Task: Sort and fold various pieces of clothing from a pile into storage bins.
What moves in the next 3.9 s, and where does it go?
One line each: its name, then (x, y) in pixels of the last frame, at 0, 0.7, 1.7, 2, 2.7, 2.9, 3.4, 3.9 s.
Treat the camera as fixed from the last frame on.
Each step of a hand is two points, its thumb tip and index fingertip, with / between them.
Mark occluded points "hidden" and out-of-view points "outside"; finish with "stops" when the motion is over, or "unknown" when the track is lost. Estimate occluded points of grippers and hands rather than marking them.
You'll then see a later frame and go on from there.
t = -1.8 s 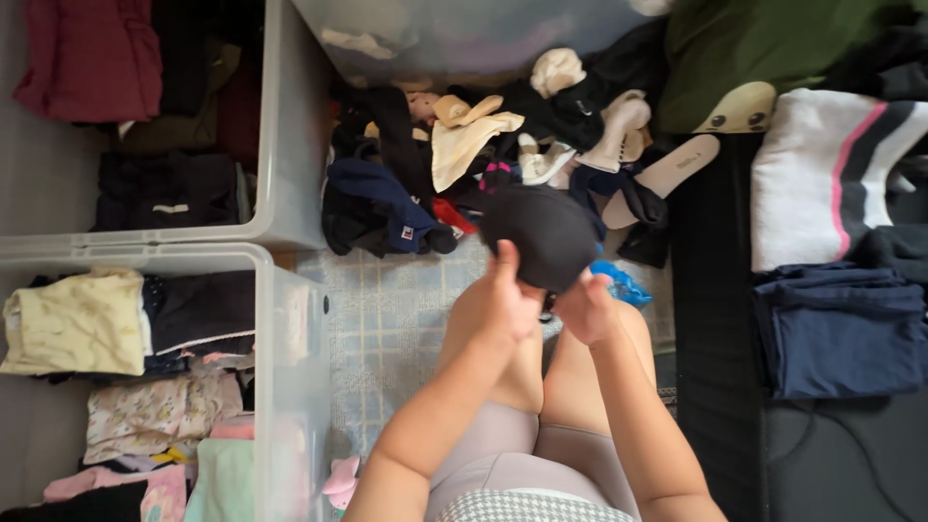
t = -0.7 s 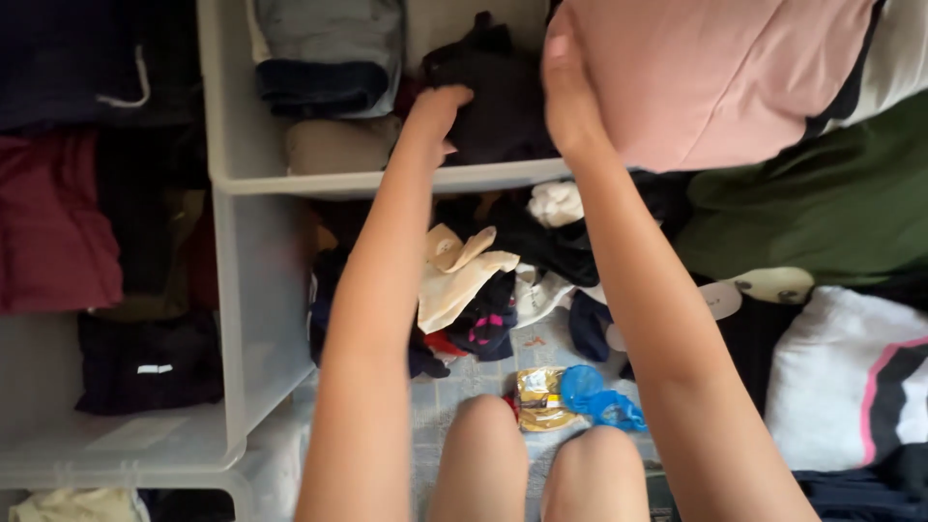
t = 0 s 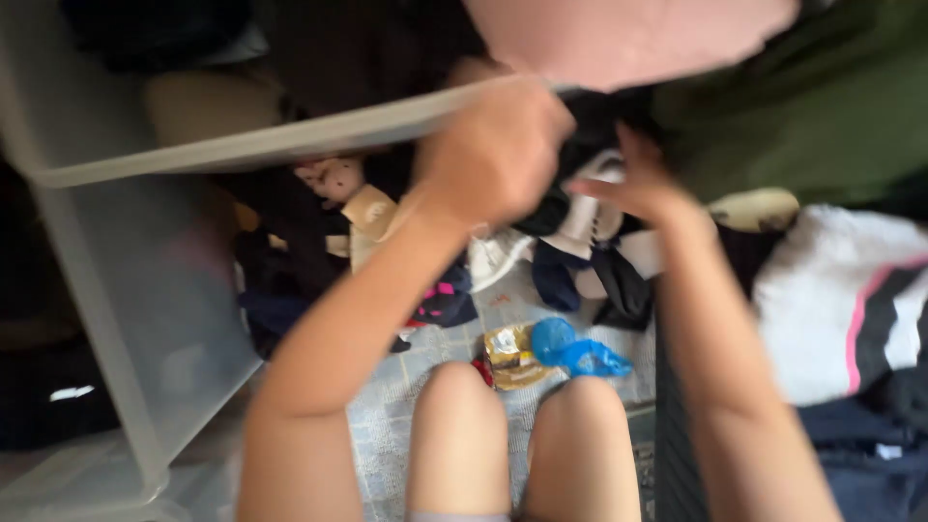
white shoe insole: (638, 255) (704, 185) (421, 158) (507, 164) (666, 229) stops
navy sock with logo: (273, 316) (273, 316) (273, 316) (273, 316) (273, 316) (273, 316) (348, 310) outside
cream fluffy headband: (440, 163) (357, 185) (361, 216) (450, 216) (568, 191) stops
cream cloth with yellow trim: (371, 232) (371, 232) (371, 232) (371, 232) (413, 201) (379, 243) stops
black ankle sock: hidden (609, 94) (609, 94) (683, 181) (650, 277) (643, 235) (686, 252) (623, 259)
left hand: (527, 131)/(529, 106) (452, 207)/(453, 189) (433, 197)/(434, 179) (551, 202)/(549, 187) (414, 254)/(382, 235) (578, 302)/(588, 293) (423, 292)/(391, 282) (323, 261)/(297, 261)
right hand: (580, 190)/(597, 141) (633, 212)/(661, 199) (638, 160)/(624, 148) (685, 203)/(685, 190) (661, 278)/(656, 256) (625, 271)/(643, 239) (693, 282)/(684, 260) (636, 275)/(635, 259)

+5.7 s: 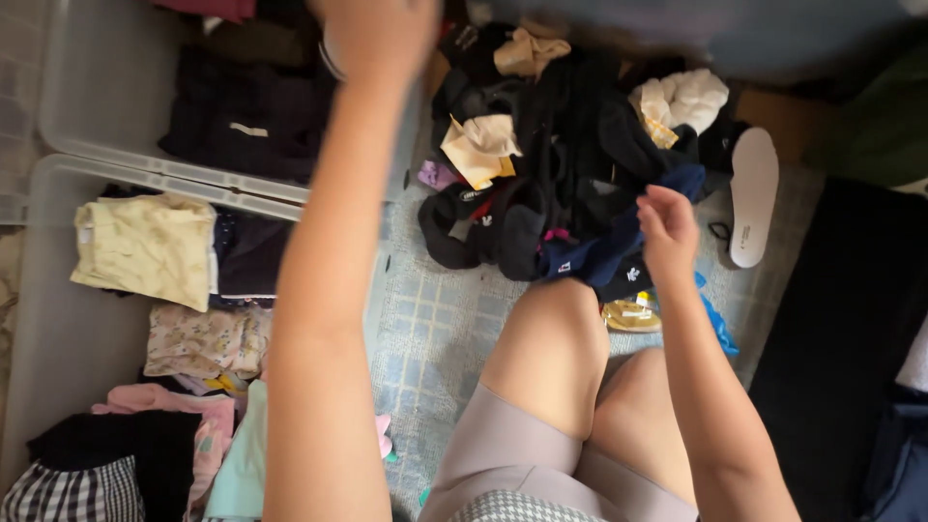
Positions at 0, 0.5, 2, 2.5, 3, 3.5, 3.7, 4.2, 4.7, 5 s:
white sock with black marks: hidden hidden (662, 297) (714, 286) (661, 228) (696, 183) stops
dark grey sock: hidden hidden hidden hidden hidden (620, 182) (603, 220) (737, 224) (776, 239) (776, 239)
long black sock with white logo: hidden hidden hidden hidden hidden hidden (543, 235) (512, 192) (553, 183) (541, 220)
right hand: (641, 209)/(648, 189) (623, 223)/(633, 198) (708, 292)/(712, 288) (806, 308)/(830, 296) (732, 227)/(739, 209) (623, 228)/(630, 202) (623, 260)/(626, 238) (778, 242)/(788, 233) (619, 242)/(674, 193) (631, 239)/(639, 219)

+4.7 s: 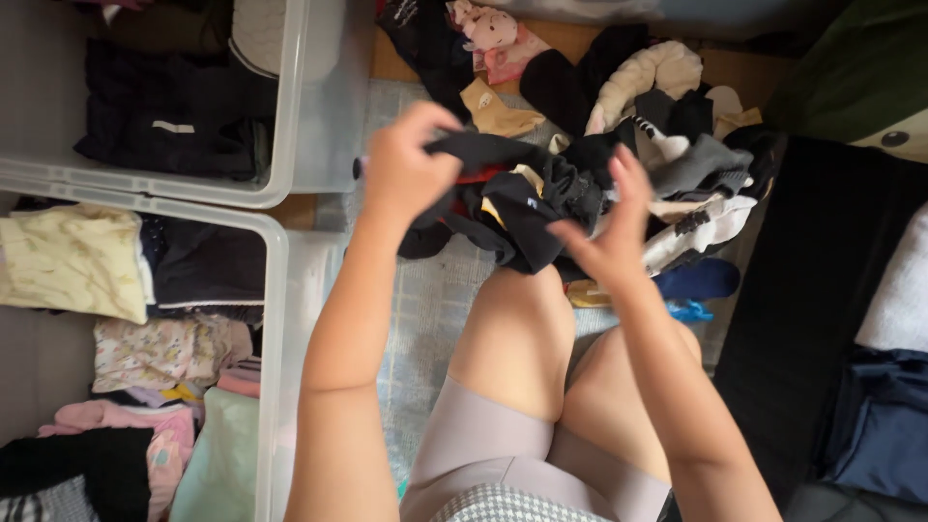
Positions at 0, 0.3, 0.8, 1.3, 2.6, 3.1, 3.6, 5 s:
long black sock with white logo: (486, 157) (465, 196) (565, 226) (481, 257) outside hidden hidden (720, 317)
long black sock with white logo: hidden hidden hidden hidden outside outside outside (741, 416)
left hand: (444, 141)/(444, 119) (439, 166)/(443, 146) (408, 258)/(390, 221) (357, 262)/(371, 213) unknown
right hand: (568, 216)/(617, 159) (583, 213)/(590, 191) (700, 206)/(696, 197) (599, 242)/(600, 232) outside outside outside (789, 363)/(764, 347)

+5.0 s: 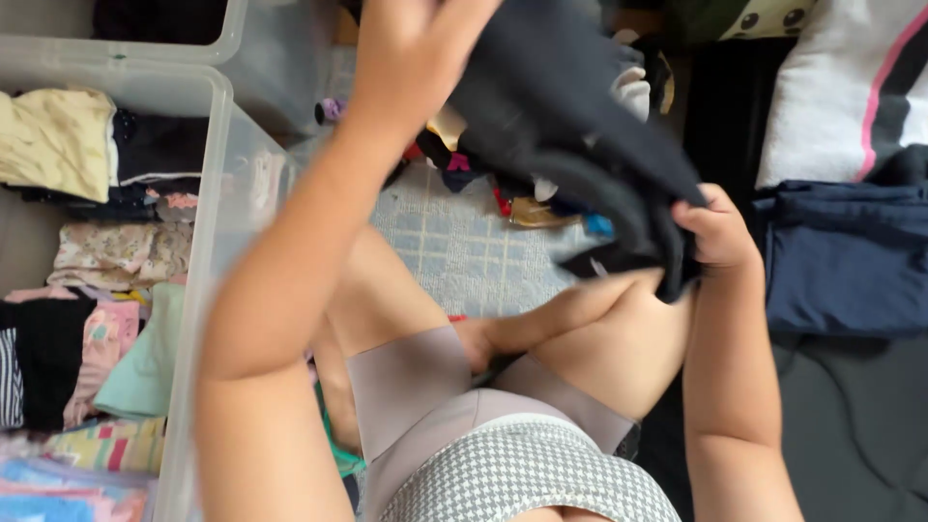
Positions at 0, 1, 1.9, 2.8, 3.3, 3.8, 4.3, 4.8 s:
dark grey sock: hidden (620, 97) (619, 39) (619, 39) (619, 39) (619, 39) (625, 58) hidden
long black sock with white logo: (580, 130) (508, 247) stops
black sock with magenta patch: hidden (473, 155) (540, 221) (596, 216) (602, 218) (607, 222) (613, 214) (627, 187)
left hand: (509, 5)/(489, 3) (430, 123)/(416, 99) (510, 191)/(502, 186) (639, 122)/(685, 100) (373, 154)/(364, 125) (472, 65)/(441, 5) (646, 111)/(644, 86) (383, 41)/(354, 13)
right hand: (671, 207)/(654, 203) (576, 156)/(595, 133) (607, 217)/(612, 208) (655, 212)/(660, 208) (674, 210)/(679, 207) (676, 205)/(678, 204) (674, 197)/(678, 194) (701, 176)/(691, 170)

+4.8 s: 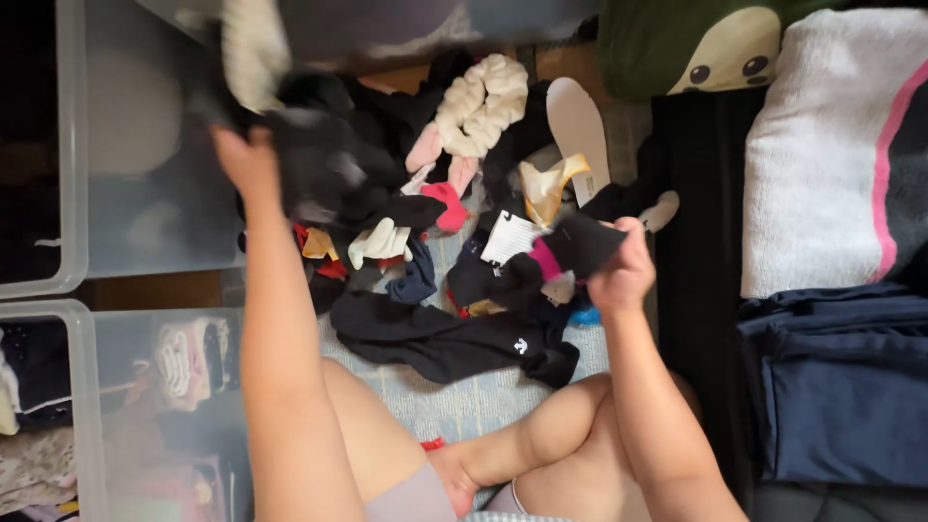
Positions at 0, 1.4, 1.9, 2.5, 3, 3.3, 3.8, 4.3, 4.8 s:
black sock with magenta patch: (551, 257) (613, 247) (580, 226) (565, 315) hidden hidden hidden hidden hidden
black socks with grey patches: (319, 162) hidden (454, 196) (417, 252) (512, 223) (503, 243) (535, 295) (111, 190) (110, 165)
left hand: (258, 132)/(217, 109) (432, 202)/(430, 176) (343, 174)/(319, 133) (519, 334)/(515, 319) (481, 306)/(465, 265) (451, 279)/(470, 276) (455, 285)/(478, 279) outside (98, 185)/(105, 209)
right hand: (630, 238)/(619, 230) (674, 274)/(650, 241) (615, 242)/(617, 231) (606, 322)/(600, 288) (532, 317)/(535, 264) (509, 261)/(520, 251) (557, 350)/(519, 320) (236, 375)/(219, 326) (384, 268)/(375, 254)

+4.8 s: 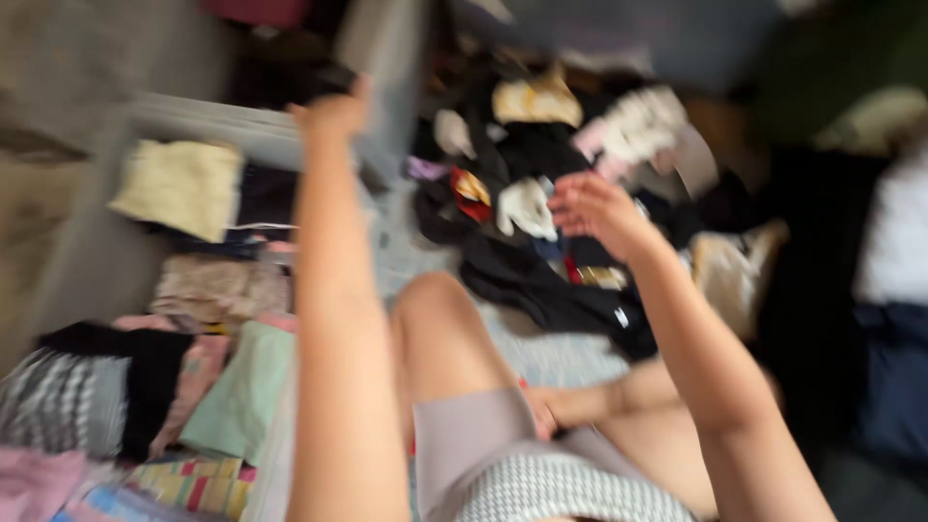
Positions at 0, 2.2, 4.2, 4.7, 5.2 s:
long black sock with white logo: (551, 297) (551, 297) (657, 127) (617, 132) (714, 183)
left hand: (362, 83)/(340, 107) (665, 191)/(709, 177) unknown
right hand: (573, 197)/(563, 187) (655, 214)/(674, 180) (688, 259)/(674, 222) (696, 276)/(686, 260) (722, 232)/(731, 242)

